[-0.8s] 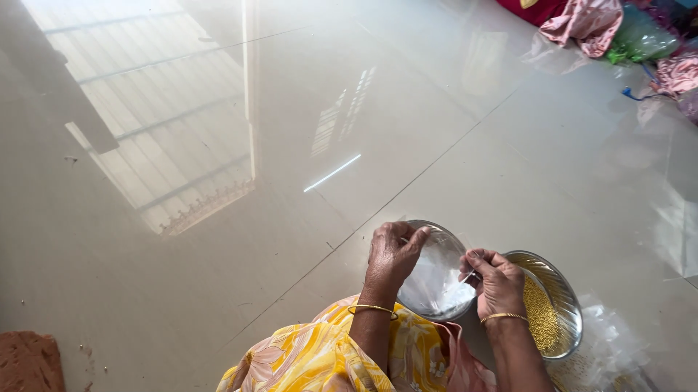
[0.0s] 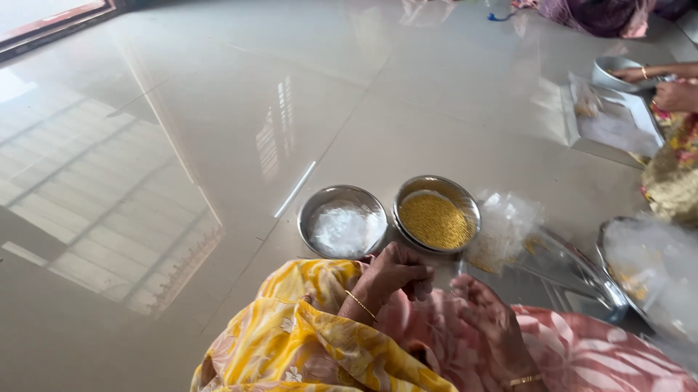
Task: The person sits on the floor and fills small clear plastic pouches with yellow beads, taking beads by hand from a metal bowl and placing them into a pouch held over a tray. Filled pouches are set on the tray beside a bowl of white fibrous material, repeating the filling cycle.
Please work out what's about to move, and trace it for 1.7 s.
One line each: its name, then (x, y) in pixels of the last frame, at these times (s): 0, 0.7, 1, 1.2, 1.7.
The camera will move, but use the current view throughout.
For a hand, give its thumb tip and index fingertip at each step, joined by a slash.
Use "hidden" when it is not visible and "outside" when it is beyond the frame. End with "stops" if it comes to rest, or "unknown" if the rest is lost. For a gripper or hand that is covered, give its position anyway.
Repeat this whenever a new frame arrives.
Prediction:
small clear plastic pouch: (441, 281) (447, 299) (438, 300) stops
left hand: (431, 270)/(429, 279) (431, 257)/(431, 278) (424, 271)/(425, 268) (428, 269)/(426, 267) (434, 298)/(443, 286)
right hand: (462, 304)/(459, 282) (460, 298)/(456, 313) (454, 304)/(447, 304) (455, 303)/(448, 301) (457, 301)/(450, 295)

